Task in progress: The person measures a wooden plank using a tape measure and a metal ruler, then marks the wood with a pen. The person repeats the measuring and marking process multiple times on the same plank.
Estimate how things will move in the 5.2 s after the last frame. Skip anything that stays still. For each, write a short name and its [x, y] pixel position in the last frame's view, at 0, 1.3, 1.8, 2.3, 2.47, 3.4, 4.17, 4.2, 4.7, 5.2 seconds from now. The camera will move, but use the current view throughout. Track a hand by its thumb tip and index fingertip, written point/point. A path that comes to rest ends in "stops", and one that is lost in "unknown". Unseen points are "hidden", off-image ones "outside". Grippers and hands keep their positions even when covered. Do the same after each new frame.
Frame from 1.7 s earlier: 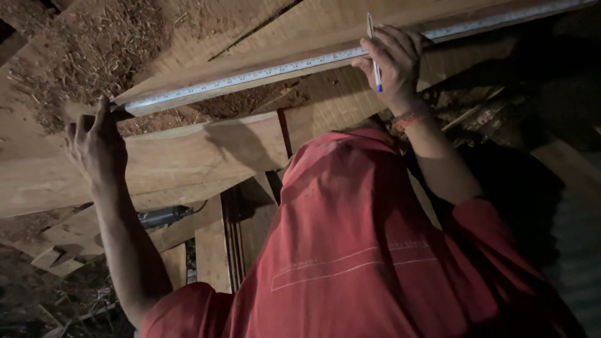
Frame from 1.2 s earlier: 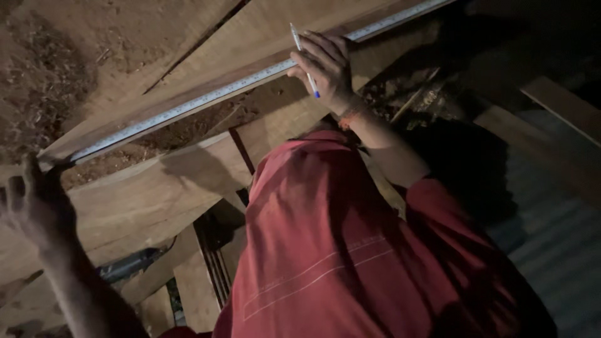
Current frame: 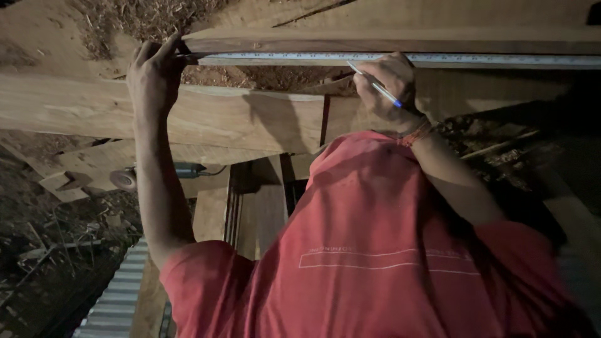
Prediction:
tape measure with white blade: [343, 57] outside outside outside outside outside [537, 53] [540, 49] [556, 25] [579, 14]
ballpoint pen with blue end: [376, 85] outside outside outside outside outside outside outside outside outside
left hand: [184, 63]/[177, 33] outside outside outside outside outside [242, 49]/[227, 8] [242, 46]/[228, 4] [239, 22]/outside [244, 7]/outside
right hand: [360, 75]/[362, 67] outside outside outside outside outside outside outside outside outside

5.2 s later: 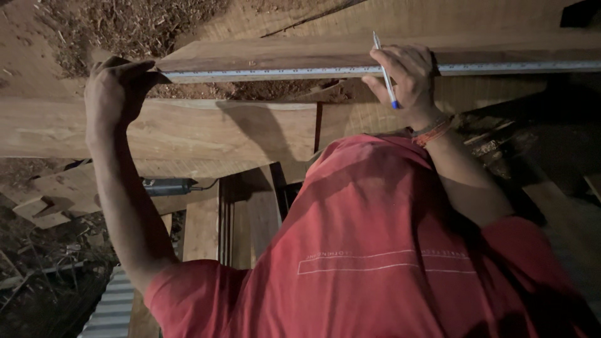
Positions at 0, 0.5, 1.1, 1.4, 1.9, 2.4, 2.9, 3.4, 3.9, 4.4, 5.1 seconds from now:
tape measure with white blade: [329, 70] [335, 68] [331, 76] [324, 93] [316, 113] [297, 134] [292, 160] [288, 174] [291, 177] [293, 191] [290, 189]
ballpoint pen with blue end: [385, 71] [391, 68] [390, 78] [388, 117] [369, 141] [356, 159] [351, 185] [335, 200] [339, 206] [349, 217] [342, 215]
left hand: [159, 79]/[150, 66] [172, 77]/[155, 46] [171, 82]/[162, 66] [164, 95]/[159, 78] [158, 116]/[153, 103] [158, 135]/[150, 118] [152, 157]/[150, 144] [146, 174]/[144, 162] [143, 177]/[143, 167] [146, 186]/[151, 175] [156, 190]/[152, 177]
right hand: [365, 78]/[374, 53] [369, 76]/[379, 50] [369, 82]/[379, 61] [369, 105]/[365, 99] [349, 132]/[350, 126] [337, 151]/[335, 145] [332, 175]/[331, 172] [318, 192]/[319, 189] [321, 196]/[320, 194] [328, 205]/[328, 203] [324, 207]/[325, 204]

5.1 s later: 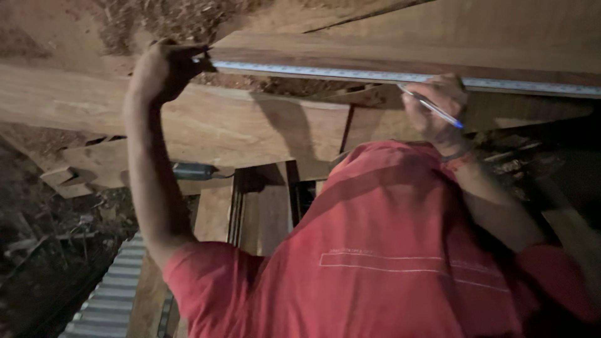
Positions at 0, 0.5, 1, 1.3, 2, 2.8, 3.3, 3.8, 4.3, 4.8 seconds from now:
tape measure with white blade: [368, 75] [387, 72] [395, 80] [398, 86] [411, 76] [414, 69] [399, 75] [397, 80] [381, 81] [376, 82]
ballpoint pen with blue end: [431, 106] [461, 105] [468, 114] [465, 120] [473, 113] [479, 105] [451, 108] [441, 114] [427, 112] [415, 113]
left hand: [207, 64]/[204, 49] [207, 59]/[218, 40] [208, 65]/[223, 51] [216, 72]/[225, 58] [226, 63]/[229, 48] [230, 56]/[234, 43] [231, 64]/[233, 46] [230, 69]/[234, 56] [199, 64]/[212, 61] [220, 66]/[220, 62]
right hand: [409, 97]/[410, 92] [436, 92]/[438, 90] [443, 100]/[443, 98] [440, 108]/[441, 104] [452, 97]/[456, 93] [459, 88]/[461, 84] [429, 96]/[428, 94] [422, 101]/[426, 96] [413, 99]/[418, 92] [401, 99]/[406, 94]

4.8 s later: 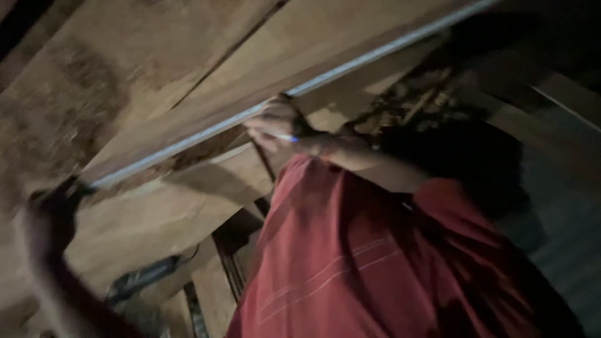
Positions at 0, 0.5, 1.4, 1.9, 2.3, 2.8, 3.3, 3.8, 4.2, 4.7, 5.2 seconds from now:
tape measure with white blade: [235, 120] [238, 125] [250, 135] [261, 138] [260, 134] [256, 128] [245, 127] [237, 130] [234, 134] [228, 137] [231, 142]
ballpoint pen with blue end: [272, 133] [279, 134] [297, 141] [303, 147] [302, 142] [298, 139] [284, 139] [283, 140] [277, 142] [276, 142] [277, 150]
left hand: [79, 190]/[79, 185] [96, 192]/[91, 180] [120, 196]/[114, 182] [129, 198]/[128, 188] [123, 199]/[120, 186] [109, 194]/[110, 189] [89, 197]/[87, 193] [88, 198]/[86, 186] [90, 197]/[86, 186] [91, 196]/[89, 185] [90, 202]/[99, 194]
right hand: [252, 128]/[249, 123] [258, 131]/[257, 127] [273, 139]/[275, 137] [282, 144]/[281, 141] [280, 140]/[280, 135] [275, 137]/[273, 132] [262, 137]/[261, 131] [261, 137]/[262, 135] [259, 140]/[257, 138] [253, 139]/[252, 137] [256, 149]/[257, 148]

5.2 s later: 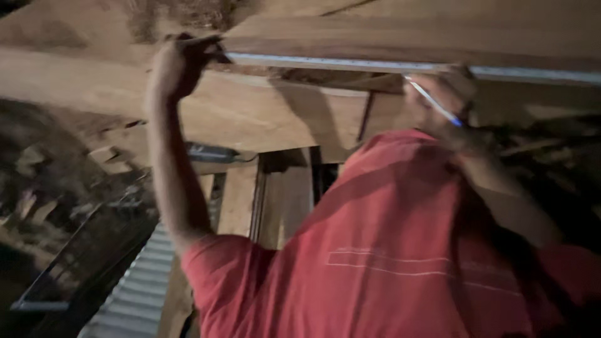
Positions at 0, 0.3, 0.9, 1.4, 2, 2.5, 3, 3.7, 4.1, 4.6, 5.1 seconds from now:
ballpoint pen with blue end: [432, 100] [427, 97] [469, 102] [481, 70] [460, 110] [423, 105] [423, 96] [431, 95] [432, 101] [425, 105] [423, 103]
left hand: [213, 51]/[222, 47] [205, 52]/[209, 40] [205, 45]/[210, 34] [201, 43]/[206, 31] [206, 53]/[204, 38] [206, 55]/[203, 40] [207, 50]/[206, 36] [214, 50]/[215, 36] [212, 53]/[217, 40] [209, 57]/[210, 47] [208, 56]/[208, 44]
right hand: [408, 86]/[412, 85] [406, 82]/[409, 78] [448, 80]/[446, 75] [455, 76]/[478, 46] [441, 90]/[444, 80] [405, 90]/[409, 86] [405, 81]/[408, 77] [408, 80]/[412, 76] [408, 87]/[411, 82] [406, 89]/[409, 85] [402, 88]/[405, 83]

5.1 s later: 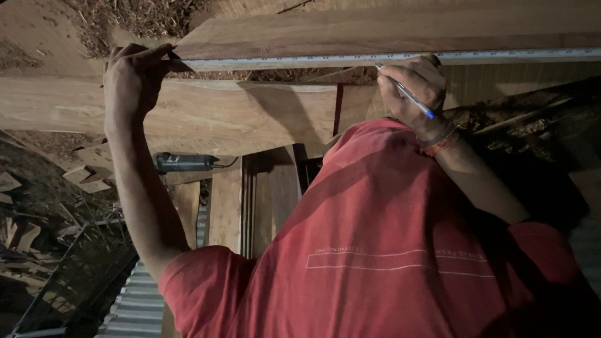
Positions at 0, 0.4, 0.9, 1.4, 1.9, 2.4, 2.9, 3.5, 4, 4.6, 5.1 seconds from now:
tape measure with white blade: [347, 58] [348, 58] [348, 56] [347, 53] [346, 51] [346, 53] [348, 53] [350, 51] [348, 54] [352, 59] [371, 67]
ballpoint pen with blue end: [405, 91] [404, 91] [403, 91] [405, 88] [405, 86] [405, 85] [406, 86] [408, 82] [411, 83] [467, 67] [454, 59]
left hand: [172, 63]/[171, 51] [172, 63]/[172, 54] [167, 61]/[168, 49] [167, 59]/[170, 52] [167, 57]/[169, 50] [169, 58]/[170, 51] [171, 59]/[173, 51] [178, 58]/[173, 44] [177, 56]/[178, 49] [181, 59]/[178, 51] [230, 95]/[218, 80]
right hand: [382, 77]/[384, 72] [382, 76]/[384, 72] [381, 76]/[383, 70] [384, 71]/[385, 70] [384, 68]/[385, 69] [384, 68]/[385, 67] [382, 69]/[385, 65] [385, 65]/[387, 63] [386, 69]/[387, 68] [428, 70]/[459, 37] [424, 59]/[443, 34]

